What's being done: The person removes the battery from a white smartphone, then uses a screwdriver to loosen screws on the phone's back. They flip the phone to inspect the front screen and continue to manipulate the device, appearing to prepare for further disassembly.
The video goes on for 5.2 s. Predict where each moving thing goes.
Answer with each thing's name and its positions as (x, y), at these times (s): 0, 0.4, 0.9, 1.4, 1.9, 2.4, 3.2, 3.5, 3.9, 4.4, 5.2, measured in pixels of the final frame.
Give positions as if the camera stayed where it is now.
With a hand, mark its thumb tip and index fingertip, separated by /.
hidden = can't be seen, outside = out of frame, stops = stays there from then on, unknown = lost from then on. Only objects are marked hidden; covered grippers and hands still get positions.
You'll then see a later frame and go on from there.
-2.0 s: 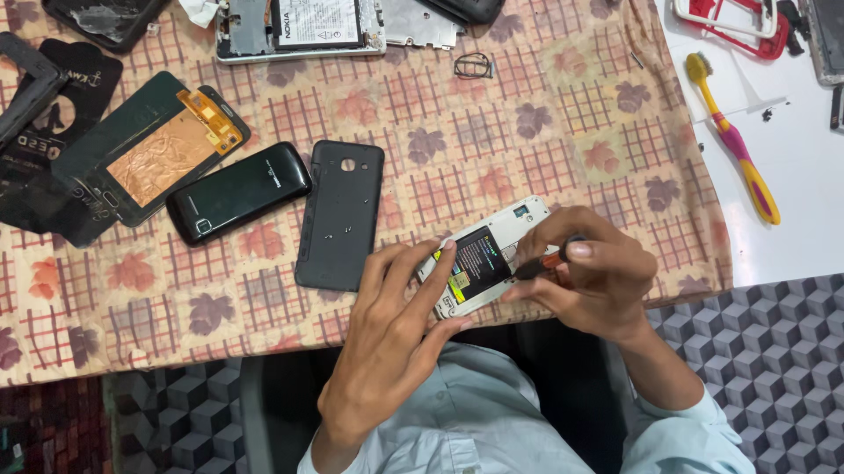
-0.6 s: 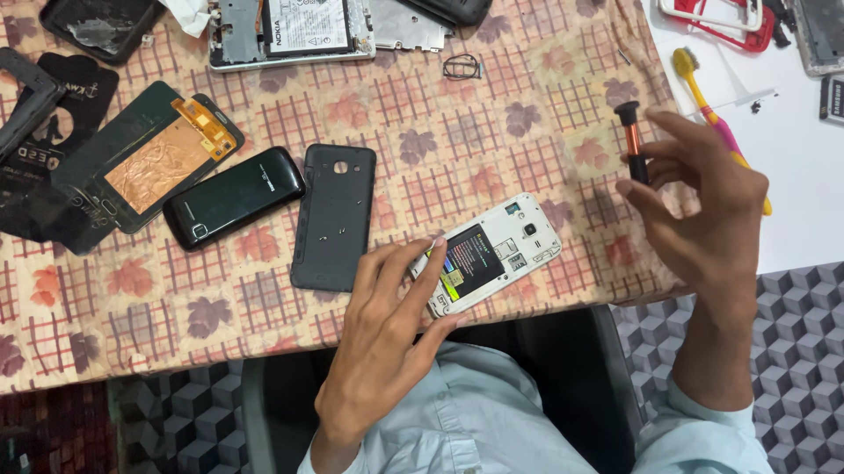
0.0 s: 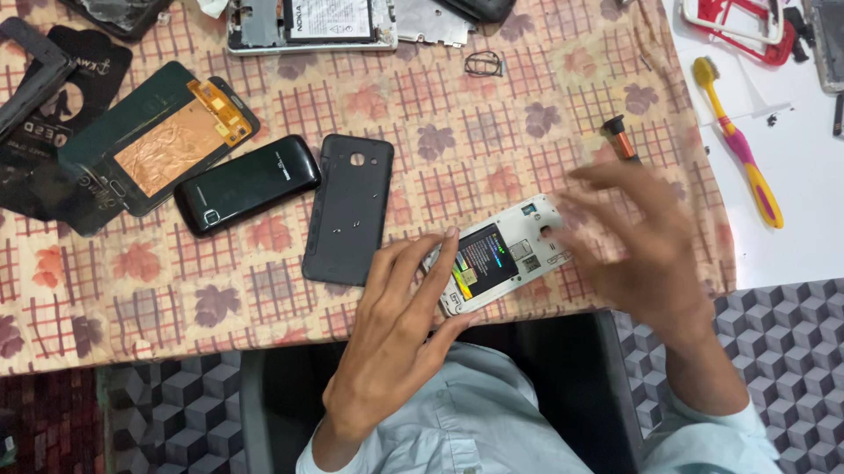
white smartphone: (498, 255) (472, 280) (478, 275) (493, 269) (485, 269) (499, 263) (500, 258) (503, 255) (506, 255) (506, 258) (500, 264)
black and yellow phone battery: (480, 262) (467, 267) (467, 273) (463, 276) (510, 215) (565, 144) (513, 132) stops
orange and black screwdriver: (628, 153) (628, 153) (628, 153) (628, 153) (628, 153) (628, 153) (628, 153) (628, 153) (628, 153) (628, 153) (627, 237)
left hand: (470, 320)/(453, 237) (461, 325)/(442, 232) (464, 326)/(431, 219) (454, 318)/(426, 218) (465, 326)/(423, 219) (464, 327)/(431, 224) (487, 321)/(452, 224) (498, 324)/(459, 228) (499, 330)/(475, 233) (487, 328)/(477, 237) (473, 323)/(476, 240)
right hand: (545, 230)/(554, 191) (470, 292)/(464, 269) (462, 311)/(438, 238) (465, 306)/(437, 226) (497, 258)/(488, 241) (558, 128)/(562, 103) (540, 268)/(518, 218) (547, 287)/(523, 260) (550, 279)/(519, 258) (579, 224)/(575, 194) (634, 229)/(667, 186)

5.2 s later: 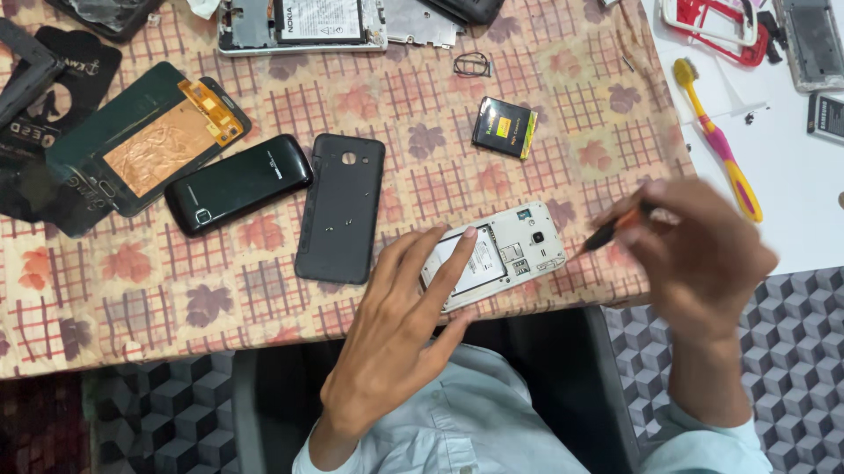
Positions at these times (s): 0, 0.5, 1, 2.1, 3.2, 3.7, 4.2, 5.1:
orange and black screwdriver: (613, 229) (564, 263) (569, 269) (545, 278) (541, 273) (542, 277) (538, 272) (534, 282)
right hand: (620, 223)/(649, 180) (576, 256)/(617, 233) (582, 264)/(624, 246) (530, 289)/(589, 262) (529, 283)/(567, 253) (526, 282)/(564, 253) (525, 284)/(549, 256) (525, 294)/(540, 278)

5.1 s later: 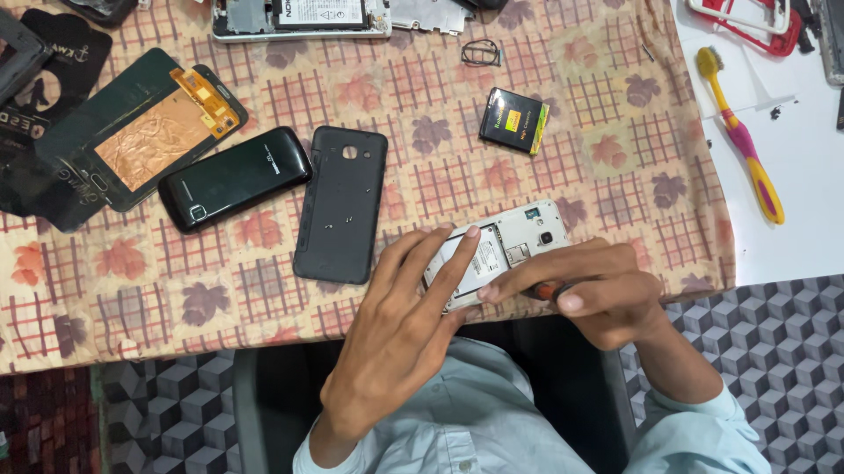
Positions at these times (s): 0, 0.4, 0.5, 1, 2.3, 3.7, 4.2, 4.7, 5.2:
white smartphone: (496, 254) (496, 254) (497, 254) (496, 255) (507, 249) (537, 254) (532, 258) (453, 272) (439, 294)
orange and black screwdriver: (543, 290) (549, 281) (545, 281) (551, 269) (706, 238) (719, 244) (692, 250) (709, 287) (601, 308)
left hand: (462, 317)/(474, 231) (467, 315)/(474, 231) (466, 315)/(474, 232) (470, 315)/(474, 232) (491, 313)/(515, 280) (530, 303)/(528, 218) (520, 282)/(514, 234) (461, 285)/(483, 227) (376, 285)/(483, 226)
right hand: (533, 299)/(550, 288) (539, 297)/(575, 271) (546, 304)/(577, 270) (545, 288)/(587, 243) (673, 239)/(793, 218) (681, 251)/(808, 225) (659, 256)/(773, 234) (671, 282)/(843, 305) (589, 308)/(688, 328)

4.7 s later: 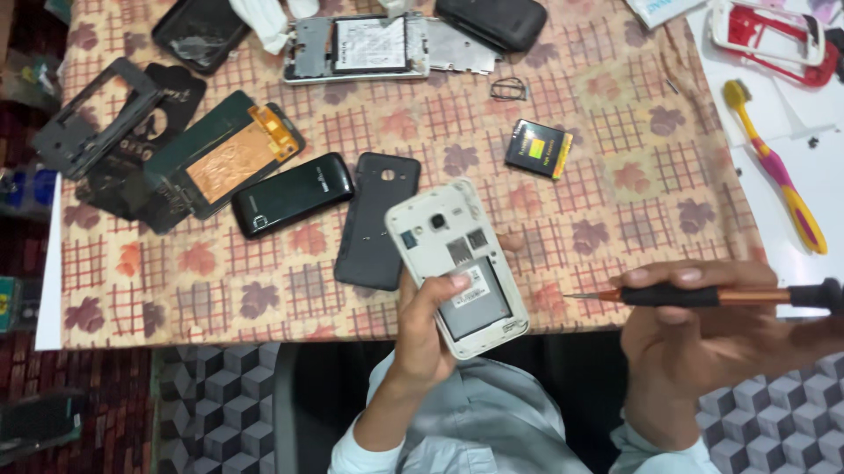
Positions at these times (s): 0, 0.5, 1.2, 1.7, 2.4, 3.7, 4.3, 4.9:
white smartphone: (456, 269) (441, 283) (446, 284) (446, 285) (457, 284) stops
orange and black screwdriver: (705, 296) (596, 310) (594, 328) (583, 336) (587, 332) (596, 329) (601, 340) (606, 353)
left hand: (461, 278)/(486, 232) (387, 270)/(483, 229) (398, 280)/(492, 243) (403, 286)/(494, 247) (407, 277)/(497, 240) (411, 279)/(500, 241) (410, 277)/(505, 245) (405, 280)/(505, 248)
right hand: (667, 290)/(840, 314) (587, 311)/(675, 329) (661, 381)/(661, 352) (686, 391)/(582, 309) (606, 356)/(556, 298) (689, 373)/(583, 316) (693, 387)/(601, 302) (584, 370)/(652, 341)

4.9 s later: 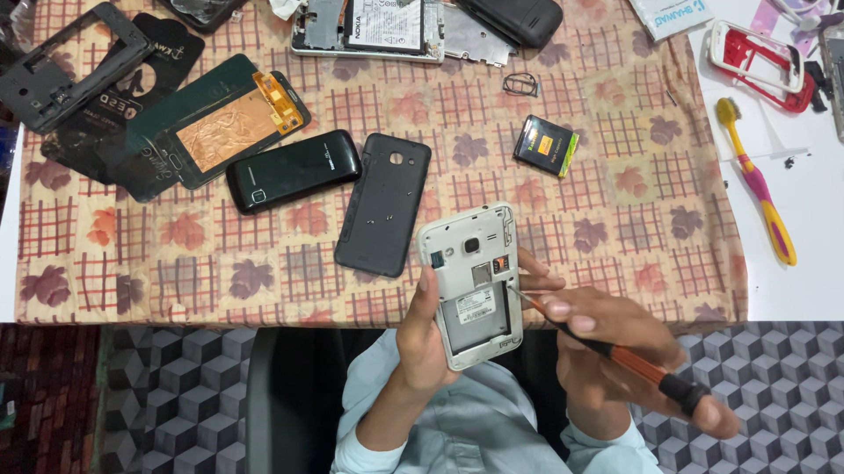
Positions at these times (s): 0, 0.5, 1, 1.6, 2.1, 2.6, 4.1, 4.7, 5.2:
white smartphone: (471, 284) (473, 286) (470, 286) (468, 283) (468, 283) (473, 282) (532, 248) (524, 250) (520, 247)
orange and black screwdriver: (612, 352) (603, 354) (602, 346) (597, 340) (610, 325) (648, 301) (768, 232) (664, 220) (611, 218)
left hand: (423, 270)/(518, 246) (423, 271)/(519, 247) (420, 274)/(514, 245) (421, 272)/(509, 236) (418, 273)/(513, 242) (423, 267)/(511, 235) (551, 256)/(534, 185) (526, 261)/(526, 214) (506, 252)/(503, 237)
right hand: (590, 368)/(656, 341) (553, 336)/(687, 399) (568, 340)/(689, 391) (557, 335)/(686, 383) (701, 355)/(652, 303) (632, 300)/(753, 332) (714, 223)/(839, 240) (625, 210)/(742, 208) (600, 211)/(721, 204)

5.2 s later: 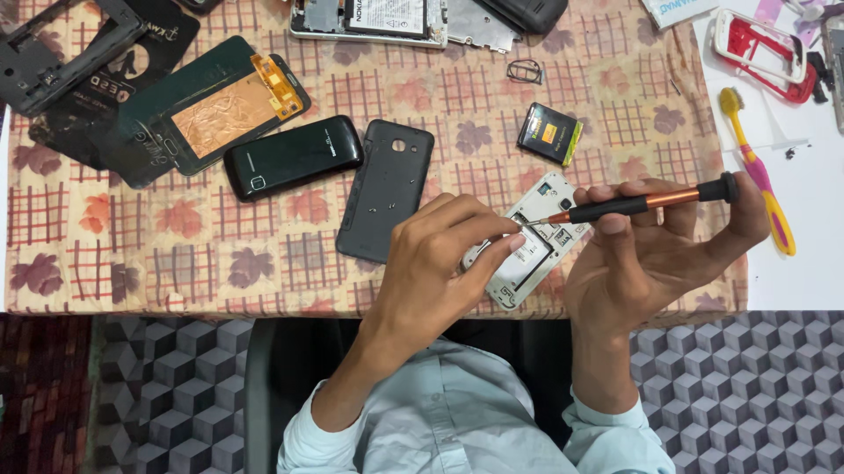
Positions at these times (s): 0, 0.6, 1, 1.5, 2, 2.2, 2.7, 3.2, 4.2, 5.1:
white smartphone: (530, 241) (530, 241) (530, 241) (530, 241) (541, 242) (530, 227) (536, 218) (533, 215) (506, 195) (537, 210)
orange and black screwdriver: (633, 204) (634, 210) (694, 217) (743, 166) (722, 176) (760, 185) stops
left hand: (515, 244)/(512, 229) (459, 222)/(452, 215) (369, 201)/(366, 187) (533, 302)/(500, 210) (535, 290)/(513, 221) (524, 266)/(508, 214) (519, 244)/(505, 210) (521, 246)/(504, 218) (517, 233)/(493, 211) (514, 236)/(504, 224)
right hand: (610, 202)/(734, 195) (619, 204)/(737, 196) (693, 224)/(815, 231) (712, 179)/(772, 127) (669, 185)/(710, 138) (619, 221)/(648, 168) (572, 217)/(602, 152) (577, 207)/(616, 143) (541, 252)/(548, 200) (534, 227)/(559, 202)

